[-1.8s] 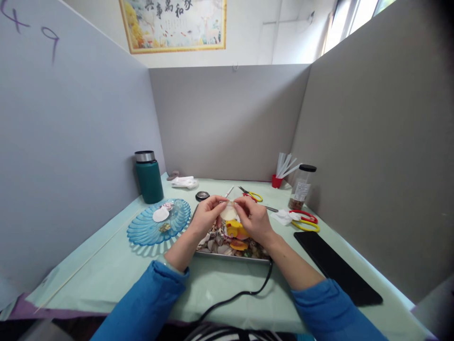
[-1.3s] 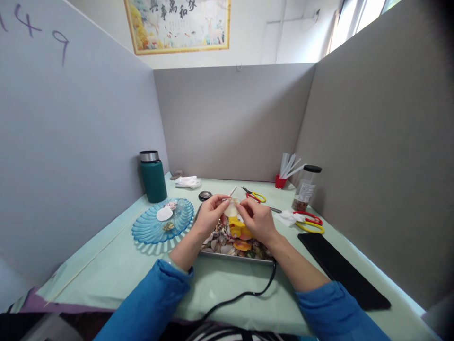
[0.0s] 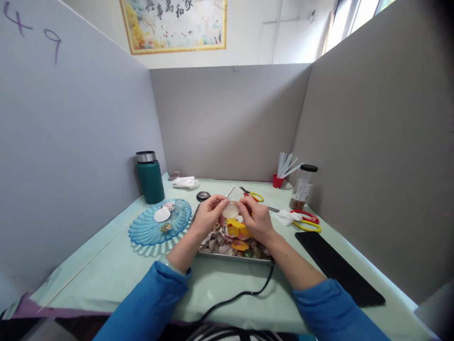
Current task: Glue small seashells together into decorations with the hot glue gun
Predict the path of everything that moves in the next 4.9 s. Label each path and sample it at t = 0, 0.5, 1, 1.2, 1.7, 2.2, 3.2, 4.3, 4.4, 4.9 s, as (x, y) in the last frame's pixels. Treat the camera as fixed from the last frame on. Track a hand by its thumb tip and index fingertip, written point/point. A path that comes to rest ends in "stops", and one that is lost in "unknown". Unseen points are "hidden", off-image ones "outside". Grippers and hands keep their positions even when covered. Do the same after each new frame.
cream seashell decoration: (231, 210) (231, 212) (229, 209) (230, 209) (234, 211) (235, 210) (174, 215) stops
yellow hot glue gun: (238, 228) (238, 228) (238, 228) (238, 228) (238, 228) (238, 228) (238, 228) (238, 224) (239, 223) (248, 203)
left hand: (228, 200)/(229, 204) (229, 203)/(230, 205) (227, 199)/(227, 202) (228, 200)/(228, 201) (234, 205)/(231, 208) (235, 207)/(233, 206) (176, 202)/(178, 201) (213, 219)/(215, 217) (212, 219)/(216, 217) (213, 225)/(216, 221)
right hand: (239, 206)/(239, 208) (240, 206)/(236, 209) (238, 207)/(239, 214) (239, 206)/(239, 212) (239, 206)/(239, 210) (240, 205)/(241, 210) (241, 204)/(240, 210) (243, 233)/(241, 221) (244, 232)/(242, 219) (254, 214)/(246, 202)

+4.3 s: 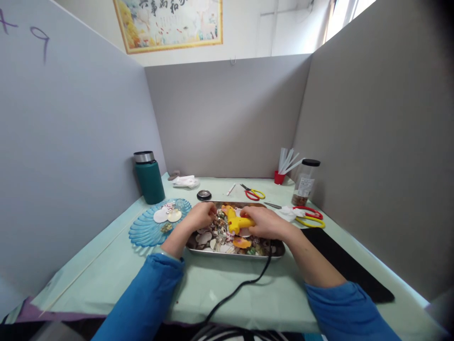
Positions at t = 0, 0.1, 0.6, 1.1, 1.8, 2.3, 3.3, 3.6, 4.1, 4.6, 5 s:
yellow hot glue gun: (238, 222) (239, 221) (248, 200) (249, 203) (246, 205) stops
left hand: (213, 218)/(216, 215) (213, 217)/(216, 215) (214, 224)/(217, 220) (214, 221)/(214, 224) (224, 226)/(214, 229) (222, 238)/(224, 232) (214, 233)/(218, 232) (209, 233)/(216, 231) (218, 230)/(221, 230) (220, 231)/(221, 231) (223, 230)/(224, 232)
right hand: (244, 231)/(242, 219) (245, 230)/(243, 217) (255, 211)/(247, 199) (255, 214)/(246, 203) (251, 215)/(242, 205) stops

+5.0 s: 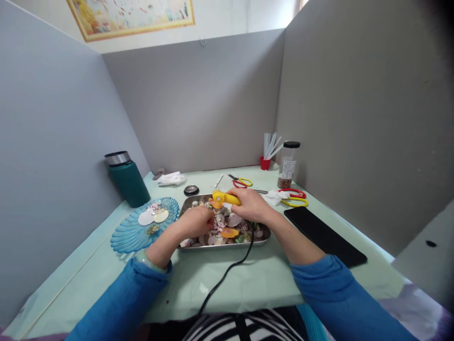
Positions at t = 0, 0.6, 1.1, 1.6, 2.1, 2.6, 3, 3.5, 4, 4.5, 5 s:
yellow hot glue gun: (225, 197) (225, 197) (225, 197) (225, 197) (225, 198) (226, 198) (225, 198) (222, 210) (216, 218) stops
small brownish seashell: hidden hidden hidden hidden hidden hidden hidden (202, 201) (212, 201) (212, 200) (213, 210)
left hand: (209, 224)/(211, 226) (214, 228)/(216, 231) (207, 220)/(211, 222) (203, 219)/(204, 221) (206, 213)/(209, 209) (209, 219)/(209, 215) (207, 214)/(212, 213) (202, 206)/(203, 204) (210, 204)/(210, 202) (210, 203)/(211, 199) (197, 204)/(201, 203)
right hand: (233, 206)/(226, 198) (234, 206)/(226, 199) (234, 206)/(226, 198) (234, 206)/(227, 199) (234, 206)/(227, 198) (234, 206)/(227, 199) (235, 206)/(227, 198) (235, 218)/(226, 208) (215, 205)/(215, 204) (216, 201)/(217, 204) (215, 208)/(214, 210)

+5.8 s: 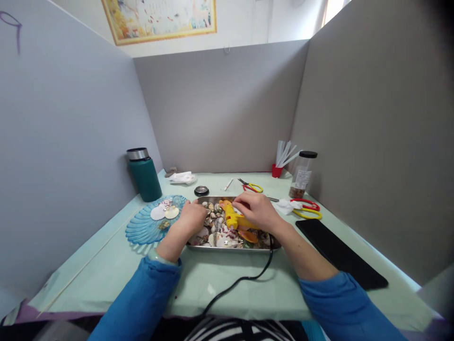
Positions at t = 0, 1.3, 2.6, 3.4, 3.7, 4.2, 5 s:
small brownish seashell: (233, 204) (228, 206) (231, 204) (224, 208) stops
left hand: (199, 221)/(203, 223) (221, 210)/(219, 211) (225, 216)/(226, 210) (223, 207)/(221, 204) (224, 208)/(222, 203) (223, 205)/(225, 204) (224, 212)/(228, 203)
right hand: (235, 203)/(235, 207) (232, 208)/(228, 207) (231, 204)/(232, 208) (225, 210)/(225, 211) (227, 208)/(227, 210) (227, 210)/(224, 209) (228, 213)/(223, 205)

